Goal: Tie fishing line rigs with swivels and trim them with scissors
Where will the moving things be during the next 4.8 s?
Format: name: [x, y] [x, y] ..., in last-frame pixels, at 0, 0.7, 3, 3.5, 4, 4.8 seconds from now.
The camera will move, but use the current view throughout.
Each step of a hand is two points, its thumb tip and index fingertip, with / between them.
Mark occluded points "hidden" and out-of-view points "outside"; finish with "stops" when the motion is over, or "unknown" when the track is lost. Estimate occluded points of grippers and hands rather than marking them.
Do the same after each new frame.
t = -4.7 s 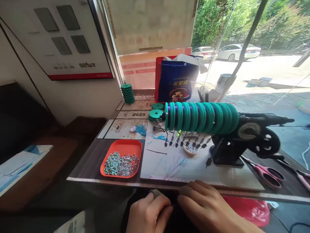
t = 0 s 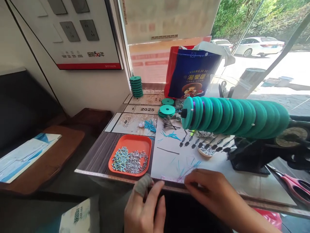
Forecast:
thin fishing line rig: [174, 185] [175, 186] [192, 177] [192, 177] [214, 190] [211, 188]
right hand: [190, 182]/[187, 189] [189, 184]/[186, 191] [221, 183]/[212, 184] [221, 183]/[216, 187] [229, 189]/[230, 200] [220, 187]/[217, 195]

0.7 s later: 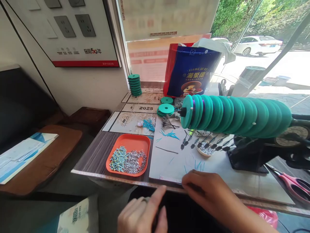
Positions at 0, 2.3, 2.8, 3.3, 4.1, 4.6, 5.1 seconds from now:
thin fishing line rig: [174, 187] [192, 178] [192, 177] [215, 193] [211, 189] [212, 190] [215, 191]
right hand: [188, 185]/[186, 192] [222, 184]/[212, 185] [222, 184]/[216, 188] [231, 191]/[231, 203] [220, 189]/[218, 198] [224, 188]/[223, 199] [219, 195]/[227, 213]

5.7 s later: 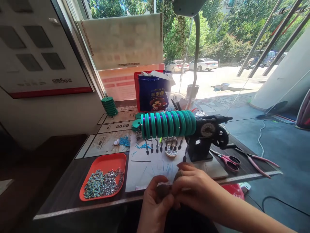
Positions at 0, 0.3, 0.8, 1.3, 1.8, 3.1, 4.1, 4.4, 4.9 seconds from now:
thin fishing line rig: [172, 193] [174, 195] [174, 192] [175, 192] [173, 193] [180, 194] [185, 195] [175, 195] [178, 198]
left hand: [174, 195]/[168, 180] [176, 197]/[175, 185] [178, 192]/[177, 208] [173, 194]/[175, 203] [175, 194]/[176, 205] [182, 197]/[179, 197] [187, 194]/[182, 193] [168, 193]/[166, 194] [176, 201]/[178, 202]
right hand: [174, 198]/[177, 204] [176, 193]/[181, 203] [175, 191]/[181, 200] [179, 194]/[178, 198] [175, 193]/[175, 198] [212, 169]/[210, 167] [188, 227]/[184, 226] [193, 205]/[187, 201] [182, 197]/[176, 188]

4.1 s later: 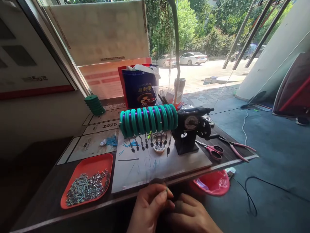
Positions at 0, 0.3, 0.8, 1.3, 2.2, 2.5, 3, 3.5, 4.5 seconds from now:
thin fishing line rig: [169, 192] [160, 193] [162, 196] [162, 197] [173, 204] [152, 195] [151, 185] [156, 184] [173, 200]
left hand: [167, 192]/[164, 191] [151, 193]/[151, 193] [159, 199]/[162, 200] [163, 200]/[165, 205] [173, 201]/[175, 207] [165, 197]/[166, 209] [157, 191]/[162, 193] [156, 196]/[161, 188] [174, 203]/[176, 210]
right hand: [171, 224]/[168, 222] [177, 200]/[171, 197] [166, 194]/[159, 187] [168, 197]/[160, 192] [187, 210]/[183, 217] [160, 199]/[155, 197] [159, 182]/[161, 188] [155, 176]/[155, 184] [178, 201]/[176, 208]

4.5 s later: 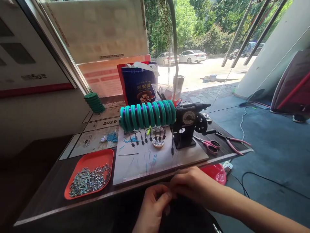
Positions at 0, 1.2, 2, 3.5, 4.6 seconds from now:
thin fishing line rig: [171, 190] [176, 194] [174, 195] [158, 188] [162, 192]
left hand: [172, 192]/[173, 198] [178, 195]/[176, 198] [173, 192]/[174, 201] [159, 188]/[161, 198] [164, 195]/[165, 199]
right hand: [175, 190]/[173, 196] [184, 206]/[178, 205] [183, 222]/outside [162, 186]/[159, 191] [166, 193]/[167, 196]

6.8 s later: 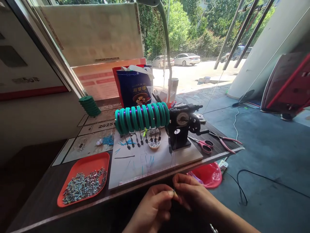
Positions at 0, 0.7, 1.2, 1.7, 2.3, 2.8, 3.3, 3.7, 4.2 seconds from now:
thin fishing line rig: [174, 191] [166, 192] [163, 195] [140, 180] [153, 190] [149, 199] [146, 183] [153, 185] [151, 196]
left hand: [173, 194]/[171, 193] [164, 188]/[168, 194] [161, 190]/[165, 194] [148, 192]/[152, 186] [152, 192]/[148, 188] [149, 194]/[156, 191] [146, 185]/[147, 186] [151, 186]/[148, 182] [149, 186]/[154, 187]
right hand: [174, 186]/[177, 190] [175, 209]/[175, 215] [172, 221]/[175, 228] [133, 178]/[134, 179] [157, 200]/[155, 205] [148, 218]/[150, 232] [147, 182]/[146, 186] [156, 193]/[154, 197] [152, 216]/[154, 230]

